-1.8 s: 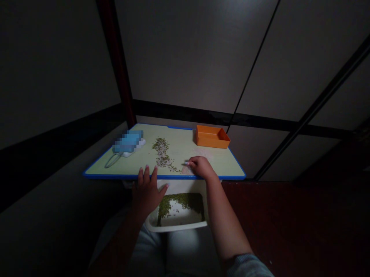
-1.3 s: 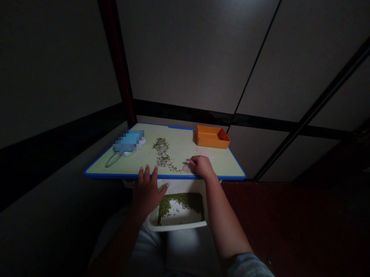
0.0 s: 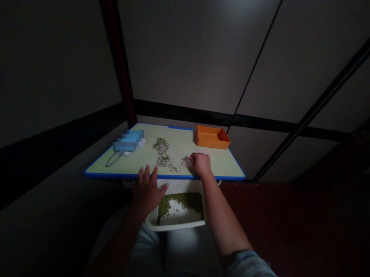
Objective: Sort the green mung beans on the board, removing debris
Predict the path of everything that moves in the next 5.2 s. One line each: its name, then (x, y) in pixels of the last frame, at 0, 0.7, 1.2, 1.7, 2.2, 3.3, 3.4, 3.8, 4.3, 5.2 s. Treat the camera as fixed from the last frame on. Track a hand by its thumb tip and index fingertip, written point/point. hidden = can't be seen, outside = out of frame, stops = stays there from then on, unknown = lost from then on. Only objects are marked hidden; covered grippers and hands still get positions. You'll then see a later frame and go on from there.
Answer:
small pale sorting tool: (187, 158) (184, 155) (179, 156) (182, 159) stops
right hand: (189, 157)/(191, 161) (186, 154)/(189, 156) (180, 157)/(182, 158) (183, 160)/(184, 162) (185, 162)/(186, 163) (183, 164)/(184, 166) (185, 162)/(186, 165) (184, 162)/(186, 164) stops

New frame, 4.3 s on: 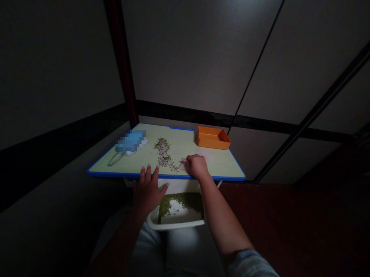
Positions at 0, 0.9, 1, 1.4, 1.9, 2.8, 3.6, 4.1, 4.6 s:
right hand: (185, 161)/(187, 163) (183, 160)/(185, 162) (183, 160)/(185, 162) (190, 156)/(192, 159) (192, 155)/(193, 158) (180, 159)/(181, 161) (188, 162)/(188, 165) stops

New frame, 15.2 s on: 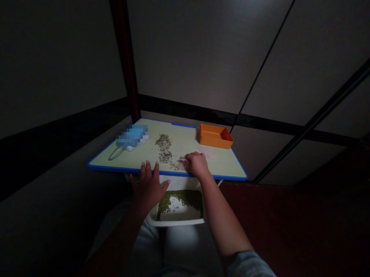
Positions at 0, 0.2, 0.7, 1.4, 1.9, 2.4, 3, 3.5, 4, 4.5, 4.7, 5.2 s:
right hand: (184, 159)/(185, 162) (182, 159)/(185, 162) (181, 161)/(183, 164) (181, 161)/(183, 164) (181, 160)/(184, 162) (192, 156)/(192, 159) (187, 157)/(189, 161) stops

